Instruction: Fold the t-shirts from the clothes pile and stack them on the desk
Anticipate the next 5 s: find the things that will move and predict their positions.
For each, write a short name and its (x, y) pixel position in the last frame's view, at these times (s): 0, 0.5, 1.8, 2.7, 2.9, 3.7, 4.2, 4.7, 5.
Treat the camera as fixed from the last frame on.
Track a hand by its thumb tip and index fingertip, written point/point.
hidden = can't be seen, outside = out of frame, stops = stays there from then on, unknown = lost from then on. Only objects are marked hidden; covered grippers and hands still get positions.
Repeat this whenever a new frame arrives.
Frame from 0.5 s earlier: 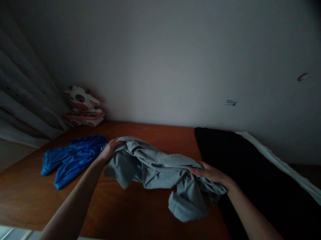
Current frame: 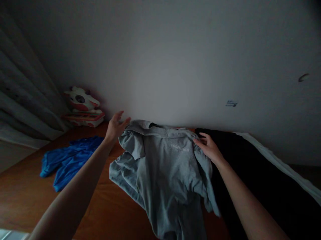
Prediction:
gray t-shirt: (166, 170) (165, 174) (162, 155) (160, 151) (160, 151) (159, 163) (159, 173) stops
left hand: (130, 119)/(126, 115) (139, 167)/(138, 154) (120, 162)/(121, 160) (115, 169)/(122, 160) (112, 166)/(119, 157) (98, 169)/(98, 171) (89, 162)/(91, 153) (119, 163)/(118, 159) (132, 156)/(129, 153)
right hand: (193, 138)/(196, 135) (181, 178)/(189, 164) (208, 183)/(199, 175) (201, 164)/(203, 159) (206, 163)/(206, 161) (222, 184)/(216, 174) (231, 197)/(226, 192) (206, 167)/(205, 168) (204, 152)/(212, 152)

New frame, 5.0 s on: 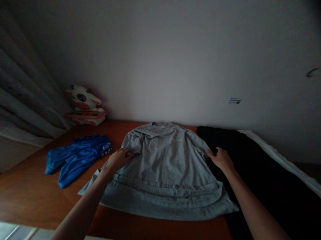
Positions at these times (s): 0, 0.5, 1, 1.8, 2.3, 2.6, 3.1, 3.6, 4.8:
gray t-shirt: (161, 171) (160, 172) (161, 171) (161, 180) (161, 182) (160, 184) (162, 163) (162, 184) (162, 181)
right hand: (206, 150)/(215, 149) (209, 146)/(210, 149) (225, 136)/(227, 134) (212, 202)/(210, 201) (208, 183)/(215, 190) (234, 227)/(226, 212) (230, 172)/(233, 174) (246, 204)/(240, 203) (210, 171)/(211, 172)

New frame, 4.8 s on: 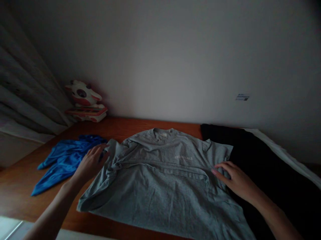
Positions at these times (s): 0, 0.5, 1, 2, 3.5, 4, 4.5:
gray t-shirt: (164, 180) (164, 180) (164, 180) (162, 173) (166, 167) stops
blue t-shirt: (69, 159) (61, 160) (56, 161) (60, 160) stops
right hand: (214, 172)/(215, 173) (213, 169)/(216, 163) unknown

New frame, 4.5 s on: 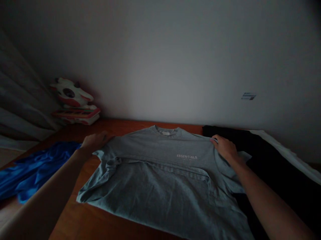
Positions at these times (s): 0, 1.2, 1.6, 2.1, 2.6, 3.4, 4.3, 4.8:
gray t-shirt: (166, 177) (165, 184) (167, 181) (166, 181) (163, 179) stops
left hand: (113, 137)/(106, 139) (94, 163)/(94, 163) (116, 145)/(112, 148) (126, 135)/(128, 133) (151, 136)/(150, 135) (151, 137)/(146, 131) (144, 142)/(143, 138) (129, 177)/(125, 169)
right hand: (211, 140)/(211, 140) (226, 194)/(225, 191) (211, 184)/(214, 186) (209, 172)/(213, 178) (183, 138)/(182, 134) (175, 143)/(180, 135) (182, 142)/(187, 137) (191, 191)/(195, 186)

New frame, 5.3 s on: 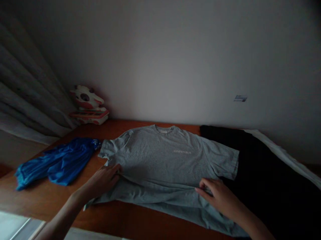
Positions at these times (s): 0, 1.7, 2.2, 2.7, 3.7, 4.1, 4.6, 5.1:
right hand: (197, 189)/(202, 194) (166, 159)/(168, 164) (166, 160)/(168, 164) (146, 146)/(151, 152) (146, 151)/(146, 153) (150, 148)/(151, 142) (151, 150)/(152, 146) (152, 149)/(152, 146)

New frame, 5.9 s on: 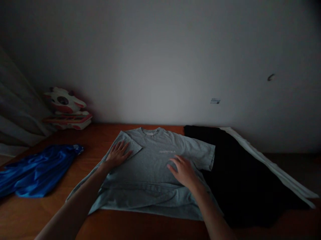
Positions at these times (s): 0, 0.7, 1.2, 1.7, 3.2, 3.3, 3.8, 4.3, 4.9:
gray t-shirt: (150, 173) (150, 173) (150, 173) (152, 177) (148, 176) (148, 177) (147, 179) stops
left hand: (129, 152)/(128, 143) (124, 149)/(124, 145) (126, 151)/(125, 147) (126, 150)/(125, 147) (142, 149)/(143, 147) (152, 149)/(151, 149) (156, 147)/(156, 145) stops
right hand: (169, 166)/(169, 161) (172, 171)/(174, 161) (203, 149)/(202, 148) (206, 146)/(209, 146) (183, 161)/(183, 157) (183, 161)/(183, 157) (182, 162)/(182, 159) (174, 141)/(173, 137) (175, 157)/(176, 159)

